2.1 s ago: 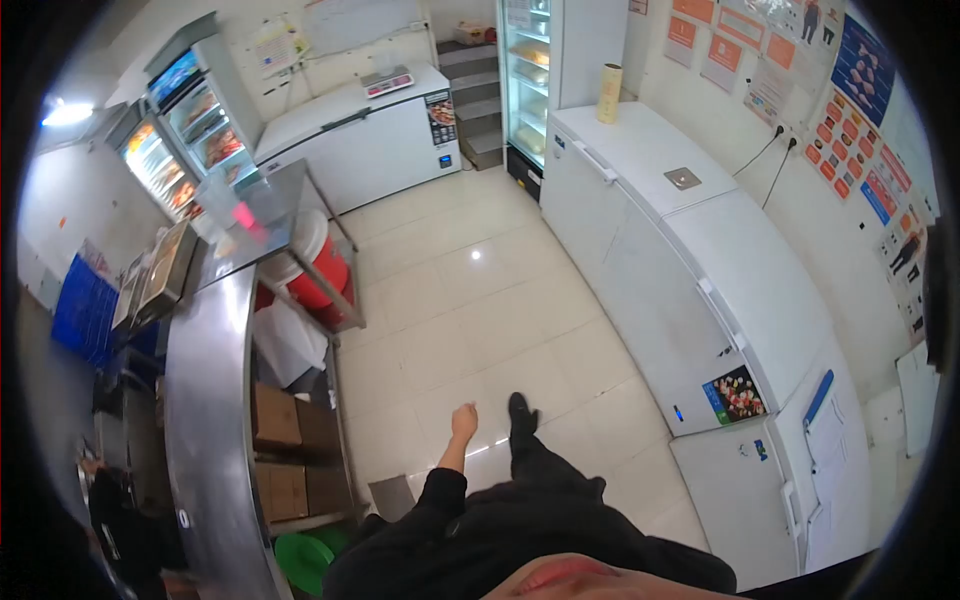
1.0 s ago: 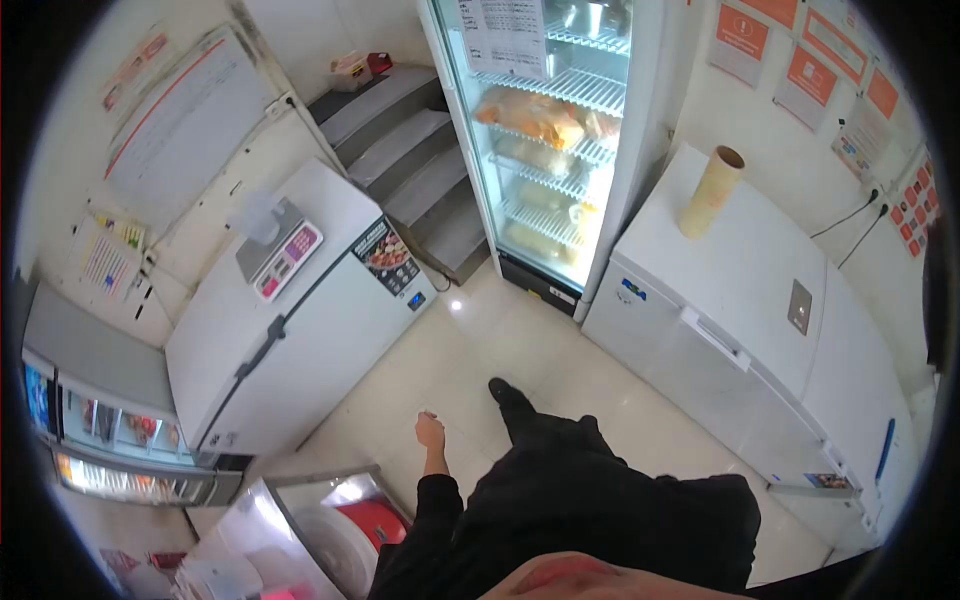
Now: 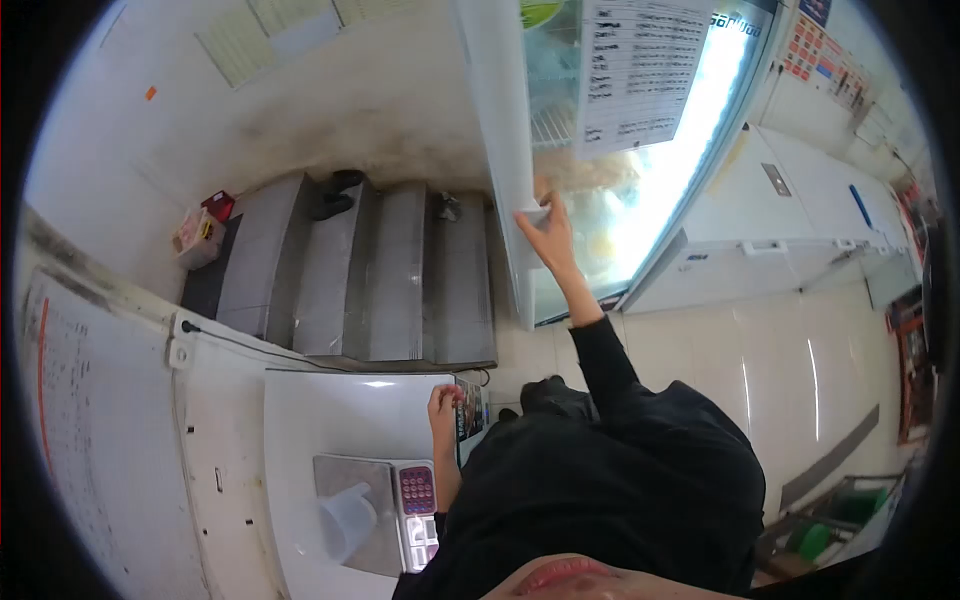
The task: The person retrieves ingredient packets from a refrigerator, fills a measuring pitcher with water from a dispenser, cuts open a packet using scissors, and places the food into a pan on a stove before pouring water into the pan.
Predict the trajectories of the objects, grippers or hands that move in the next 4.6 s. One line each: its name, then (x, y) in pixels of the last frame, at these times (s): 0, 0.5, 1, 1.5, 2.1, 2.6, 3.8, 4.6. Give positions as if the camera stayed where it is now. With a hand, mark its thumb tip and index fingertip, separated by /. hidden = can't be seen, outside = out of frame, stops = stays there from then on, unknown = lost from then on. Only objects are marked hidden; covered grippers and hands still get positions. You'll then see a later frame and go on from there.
glass refrigerator door: (630, 142) (780, 246) (815, 258) (807, 274) (800, 277) (786, 272) stops
clear packet of red-brown food: hidden hidden hidden hidden (612, 158) (629, 178) (595, 284) (548, 305)
left hand: (451, 391)/(456, 389) (584, 220)/(586, 221) (625, 142)/(613, 130) (601, 138)/(596, 131) (596, 132)/(595, 128) (630, 192)/(626, 185) (564, 277)/(568, 273) (547, 329)/(535, 316)
right hand: (521, 212)/(542, 202) (696, 337)/(683, 325) (795, 384)/(797, 370) (811, 394)/(809, 390) (820, 392)/(818, 388) (687, 206)/(699, 184) (650, 160)/(651, 152) (578, 308)/(578, 291)

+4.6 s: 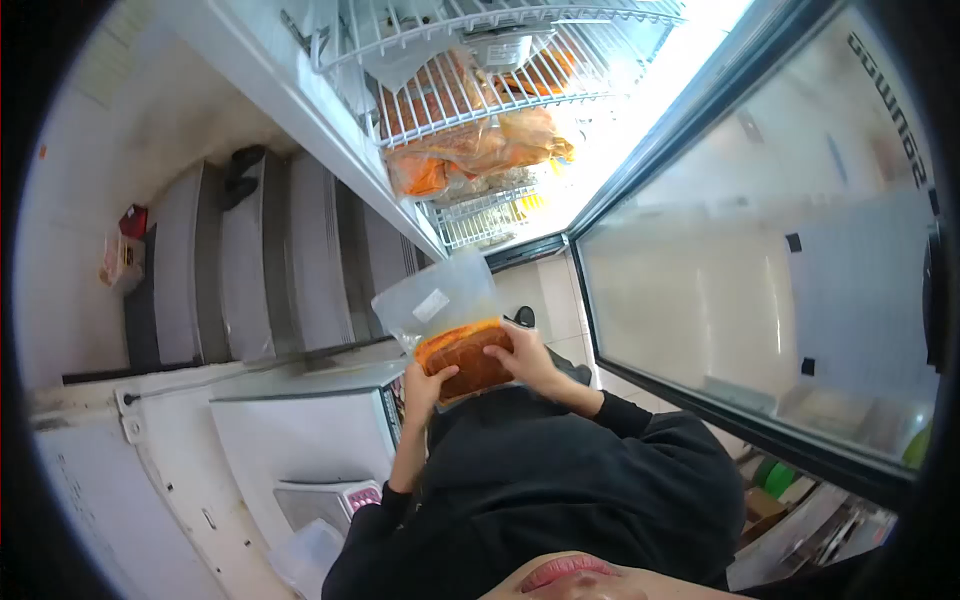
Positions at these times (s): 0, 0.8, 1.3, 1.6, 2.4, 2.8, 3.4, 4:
glass refrigerator door: (758, 277) (758, 277) (758, 277) (758, 277) (758, 277) (782, 280) (725, 305) outside
clear packet of red-brown food: (454, 342) (450, 384) (426, 422) (401, 411) (789, 480) (794, 399) (693, 358) (655, 534)
small jug of orange-yellow contents: hidden (532, 206) (539, 206) (555, 256) (640, 527) (641, 546) (672, 529) (680, 552)
left hand: (457, 369)/(443, 350) (462, 407)/(450, 404) (444, 441)/(431, 438) (405, 437)/(393, 428) (796, 471)/(794, 459) (792, 402)/(786, 384) (706, 354)/(697, 332) (699, 491)/(700, 489)
right hand: (491, 347)/(489, 324) (553, 181)/(551, 183) (567, 193)/(569, 197) (578, 260)/(574, 257) (639, 549)/(640, 546) (643, 567)/(647, 561) (675, 555)/(678, 546) (666, 572)/(668, 565)

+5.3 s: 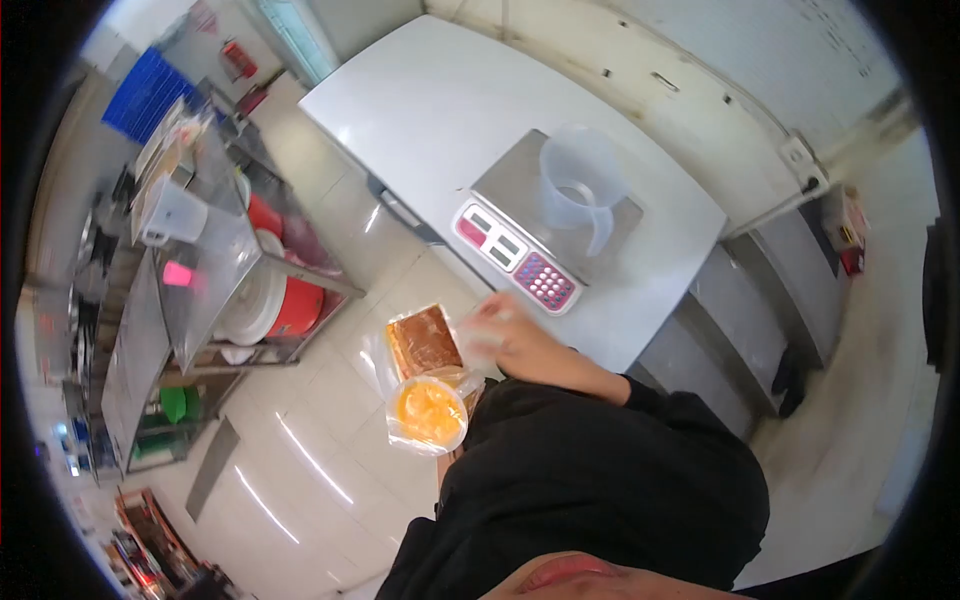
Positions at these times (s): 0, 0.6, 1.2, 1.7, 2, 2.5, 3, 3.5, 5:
translucent measuring pitcher: (581, 180) (563, 184) (259, 215) (152, 189) (137, 189) (91, 233) (78, 386) (151, 496) hidden
right hand: (484, 344)/(481, 318) (592, 187)/(595, 196) (238, 203)/(255, 185) (125, 198)/(130, 181) (121, 215)/(117, 202) (104, 258)/(100, 254) (74, 397)/(74, 388) (141, 497)/(143, 497) (140, 515)/(139, 511)

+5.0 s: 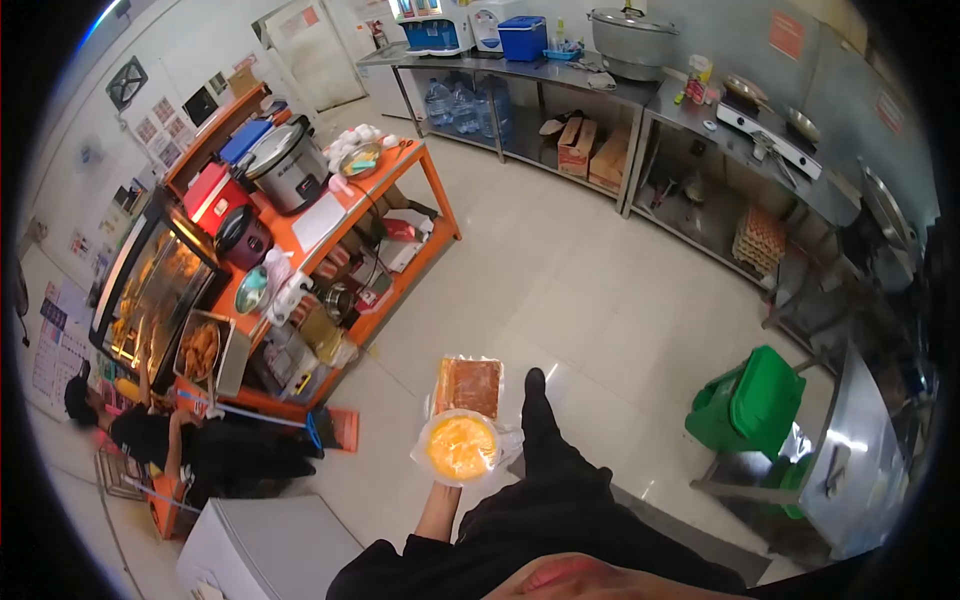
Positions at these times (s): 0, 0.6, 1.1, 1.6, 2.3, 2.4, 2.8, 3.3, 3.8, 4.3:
clear packet of red-brown food: (466, 387) (439, 149) (435, 79) (439, 54) (460, 45) (467, 46) (488, 53) (509, 58) stops
small jug of orange-yellow contents: (462, 447) (437, 184) (439, 98) (434, 69) (448, 46) (454, 46) (492, 44) (569, 59) stops
translucent measuring pitcher: hidden (566, 172) (549, 120) (489, 54) (481, 52) (481, 52) (481, 52) (481, 52) (484, 51) (466, 51)
left hand: (481, 431)/(472, 406) (429, 157)/(440, 154) (427, 84)/(436, 78) (432, 55)/(440, 54) (450, 43)/(457, 46) (457, 44)/(463, 47) (483, 48)/(487, 53) (503, 51)/(504, 55) (490, 33)/(493, 39) (452, 33)/(451, 37)
right hand: (645, 528)/(661, 524) (563, 162)/(577, 161) (544, 100)/(543, 106) (484, 38)/(489, 41) (457, 26)/(459, 28) (462, 25)/(465, 27) (496, 33)/(502, 36) (565, 48)/(572, 52) (560, 36)/(568, 38) (486, 20)/(485, 17)

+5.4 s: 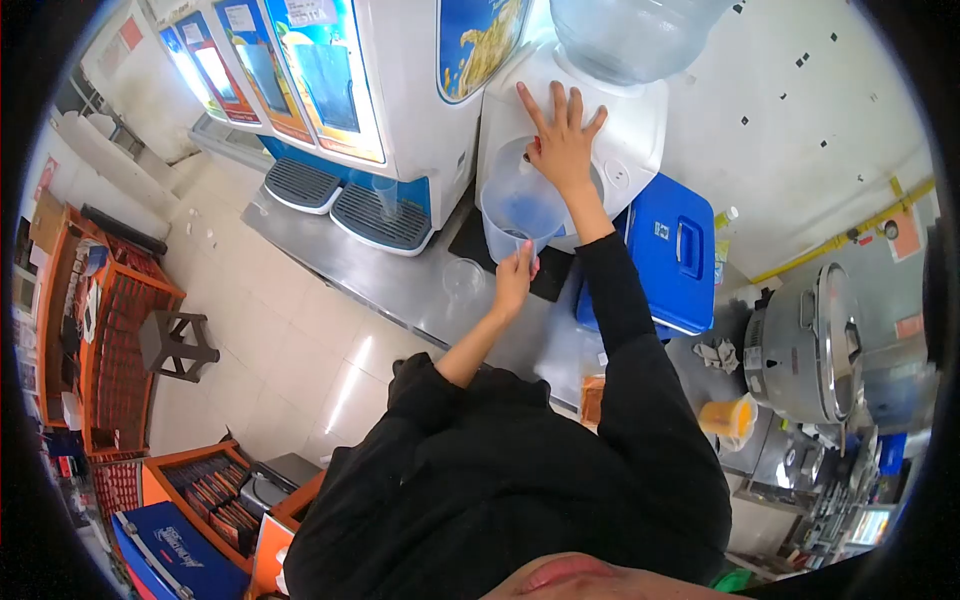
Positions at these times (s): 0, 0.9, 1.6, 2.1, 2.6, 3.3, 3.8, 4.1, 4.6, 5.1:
left hand: (527, 242)/(535, 270) (520, 248)/(527, 273) (523, 238)/(529, 252) (527, 238)/(531, 252) (526, 241)/(532, 254) (526, 242)/(531, 252) (534, 245)/(532, 246) (529, 243)/(531, 252) (530, 241)/(532, 258) (541, 249)/(534, 238)
right hand: (540, 139)/(522, 88) (541, 141)/(524, 88) (513, 147)/(501, 95) unknown

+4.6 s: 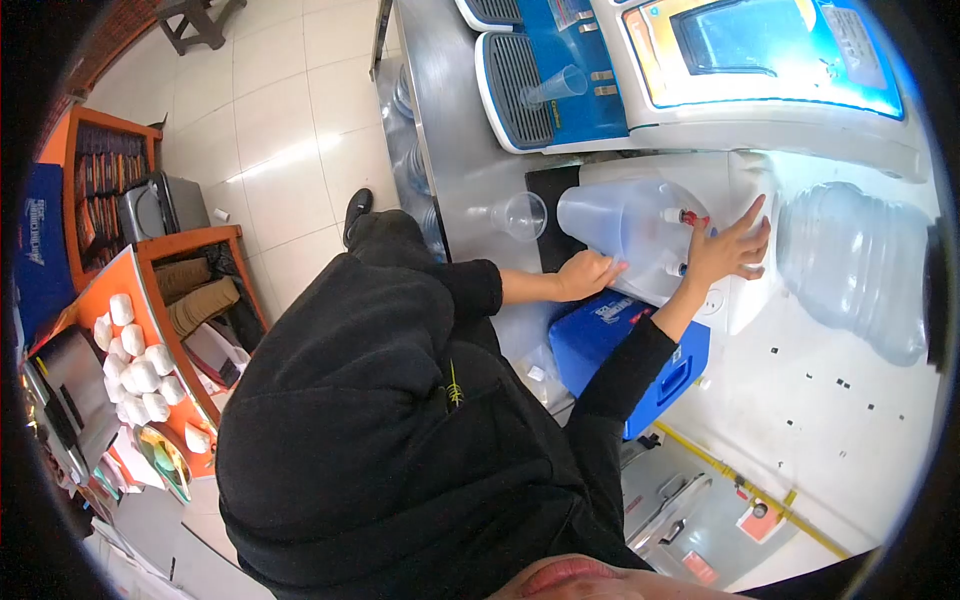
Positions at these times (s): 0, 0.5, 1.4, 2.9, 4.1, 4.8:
left hand: (621, 270)/(602, 277) (618, 281)/(621, 267) (623, 270)/(609, 277) stops

